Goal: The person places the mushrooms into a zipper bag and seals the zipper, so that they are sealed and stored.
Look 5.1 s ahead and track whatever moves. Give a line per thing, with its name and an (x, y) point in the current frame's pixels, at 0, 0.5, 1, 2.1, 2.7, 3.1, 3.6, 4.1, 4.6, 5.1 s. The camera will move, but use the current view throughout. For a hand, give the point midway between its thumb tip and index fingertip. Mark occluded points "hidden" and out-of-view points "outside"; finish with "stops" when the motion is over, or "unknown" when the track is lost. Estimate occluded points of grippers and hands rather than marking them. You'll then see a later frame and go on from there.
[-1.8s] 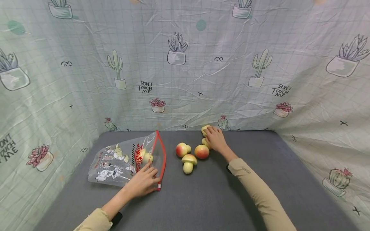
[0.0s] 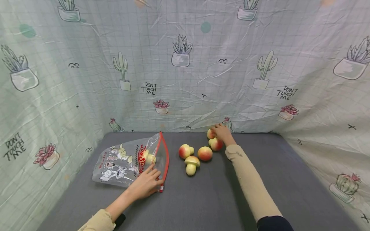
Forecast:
yellow and red toy mushroom: (211, 134) (215, 135) (217, 136) (220, 140) (220, 140) (221, 142) (225, 144) (227, 147) (227, 150) (223, 156)
right hand: (210, 132) (215, 133) (216, 136) (220, 141) (221, 141) (223, 143) (227, 145) (229, 149) (229, 152) (226, 158)

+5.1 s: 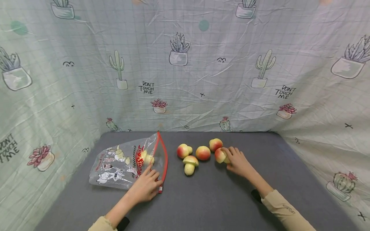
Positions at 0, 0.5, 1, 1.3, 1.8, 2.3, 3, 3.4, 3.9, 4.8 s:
yellow and red toy mushroom: (221, 155) (213, 161) (201, 162) (194, 163) (185, 166) (176, 167) (165, 165) (162, 165) (160, 168) (159, 170)
right hand: (224, 157) (214, 163) (202, 163) (197, 164) (187, 168) (178, 168) (168, 166) (165, 165) (162, 167) (165, 181)

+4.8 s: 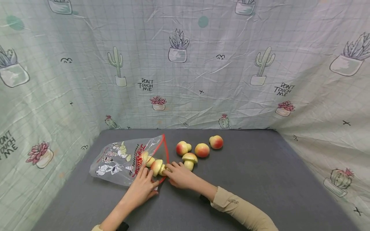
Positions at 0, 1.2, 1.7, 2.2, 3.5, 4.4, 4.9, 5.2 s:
yellow and red toy mushroom: (158, 167) (157, 166) (155, 164) (155, 163) (150, 159) (149, 159) stops
yellow and red toy mushroom: (148, 159) (148, 158) (148, 156) (148, 155) (143, 150) stops
right hand: (164, 178) (161, 177) (158, 174) (158, 173) (154, 172) stops

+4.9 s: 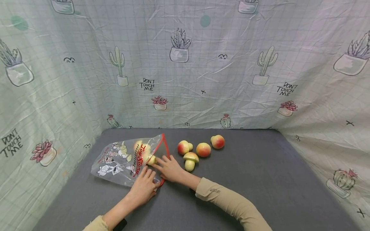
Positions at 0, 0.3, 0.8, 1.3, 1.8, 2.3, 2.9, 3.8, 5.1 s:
yellow and red toy mushroom: (142, 148) (141, 148) (139, 147) (134, 147) (131, 145) stops
left hand: (157, 189) (154, 186) (150, 176) (145, 176) (144, 178) (146, 179) (146, 178) (146, 178) (150, 181)
right hand: (154, 171) (154, 171) (153, 168) (152, 169) (151, 169) (154, 169) (163, 167) (181, 161) (215, 146)

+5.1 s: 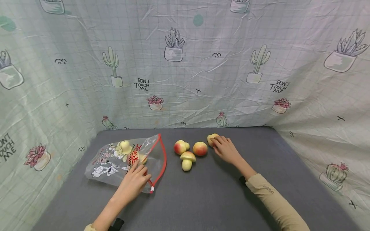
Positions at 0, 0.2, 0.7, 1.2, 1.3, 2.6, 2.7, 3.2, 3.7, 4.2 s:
left hand: (146, 179) (146, 179) (149, 183) (152, 195) (152, 195) (150, 193) (150, 193) (151, 191) stops
right hand: (211, 144) (213, 141) (211, 136) (209, 138) (209, 139) (213, 146) (214, 145) (214, 143) stops

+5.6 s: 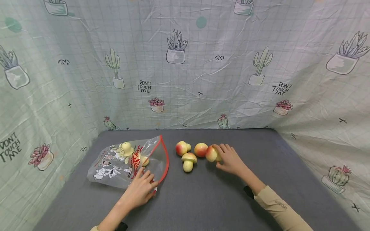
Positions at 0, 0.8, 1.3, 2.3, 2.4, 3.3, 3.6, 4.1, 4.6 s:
yellow and red toy mushroom: (213, 153) (199, 158) (189, 162) (168, 162) (167, 162) (159, 166) stops
right hand: (214, 155) (200, 159) (190, 160) (169, 162) (168, 163) (159, 166) (157, 165) (158, 166) (161, 171)

